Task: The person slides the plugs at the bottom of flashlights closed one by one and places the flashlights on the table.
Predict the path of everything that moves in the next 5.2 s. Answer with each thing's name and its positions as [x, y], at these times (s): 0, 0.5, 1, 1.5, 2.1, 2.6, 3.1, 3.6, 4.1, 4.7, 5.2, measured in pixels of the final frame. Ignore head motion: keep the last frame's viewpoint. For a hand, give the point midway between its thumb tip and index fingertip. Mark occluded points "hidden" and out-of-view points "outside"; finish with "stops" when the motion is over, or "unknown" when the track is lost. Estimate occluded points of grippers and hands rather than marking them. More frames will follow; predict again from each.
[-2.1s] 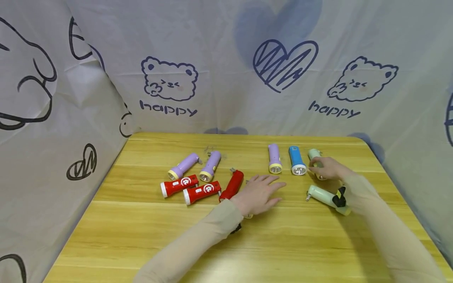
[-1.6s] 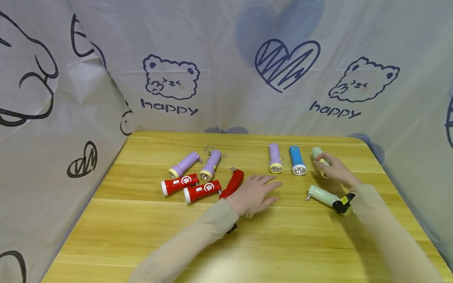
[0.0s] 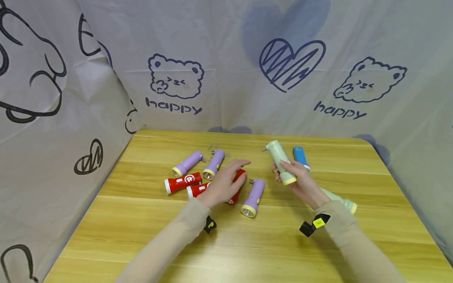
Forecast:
pale green flashlight: [281, 162] [270, 175] [264, 183] [263, 182] [267, 184] [267, 185] [269, 185] [269, 186] [269, 186] [265, 189] [266, 189]
right hand: [273, 159] [262, 169] [257, 179] [258, 179] [262, 181] [263, 184] [265, 184] [265, 184] [265, 185] [262, 189] [261, 188]

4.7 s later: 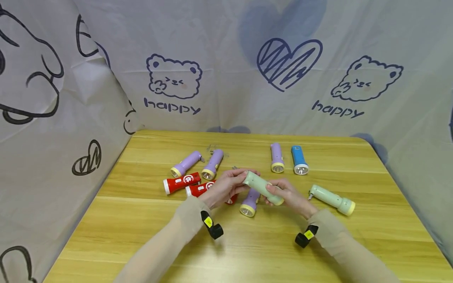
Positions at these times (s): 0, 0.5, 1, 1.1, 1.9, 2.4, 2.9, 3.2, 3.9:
pale green flashlight: [264, 188] [265, 188] [267, 188] [267, 189] [266, 191] [263, 193] [261, 193] [262, 191] [261, 174]
left hand: [250, 171] [249, 169] [249, 171] [248, 172] [247, 173] [246, 174] [244, 173] [242, 171] [231, 171]
right hand: [260, 188] [260, 187] [263, 185] [263, 186] [263, 189] [260, 193] [261, 195] [261, 195] [257, 178]

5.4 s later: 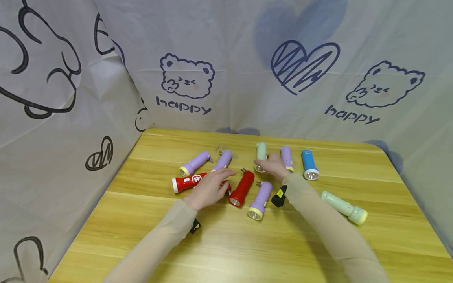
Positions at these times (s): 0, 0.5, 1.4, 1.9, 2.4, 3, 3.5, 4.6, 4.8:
left hand: [232, 176] [234, 177] [233, 178] [234, 178] [236, 178] [237, 177] [230, 170] stops
right hand: [255, 161] [256, 163] [258, 165] [257, 163] [258, 160] [257, 169] [243, 183] [238, 196] [239, 199]

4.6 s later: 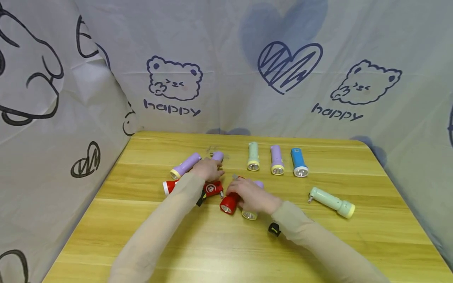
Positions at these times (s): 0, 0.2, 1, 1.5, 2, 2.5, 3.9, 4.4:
purple flashlight: [213, 165] [213, 166] [216, 160] [220, 155] [226, 157] [226, 161] [234, 169] [234, 169]
left hand: [222, 167] [222, 168] [223, 163] [225, 158] [225, 152] [228, 163] [230, 171] [230, 171]
right hand: [230, 196] [231, 199] [235, 202] [235, 194] [243, 176] [248, 168] [239, 162] [239, 163]

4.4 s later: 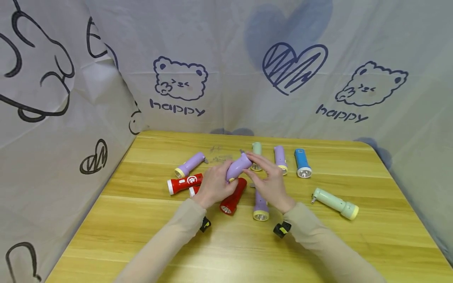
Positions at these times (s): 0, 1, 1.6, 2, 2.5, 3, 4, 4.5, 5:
purple flashlight: [238, 168] [237, 168] [237, 168] [239, 168] [239, 169] [240, 170] [238, 178] [238, 182] [239, 183]
left hand: [234, 171] [234, 170] [234, 171] [235, 171] [235, 172] [237, 174] [238, 181] [239, 183] [237, 186]

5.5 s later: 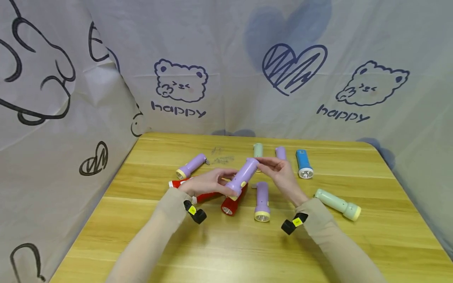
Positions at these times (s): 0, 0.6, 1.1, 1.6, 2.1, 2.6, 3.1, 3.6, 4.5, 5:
purple flashlight: [242, 178] [238, 152] [236, 150] [235, 155] [234, 157] [237, 157] stops
left hand: [238, 180] [237, 157] [237, 153] [236, 157] [235, 160] [236, 160] [235, 163] [236, 161] [203, 141] [192, 158]
right hand: [254, 161] [273, 163] [273, 168] [271, 173] [265, 179] [264, 180] [266, 180] [266, 180] [258, 170] [251, 171]

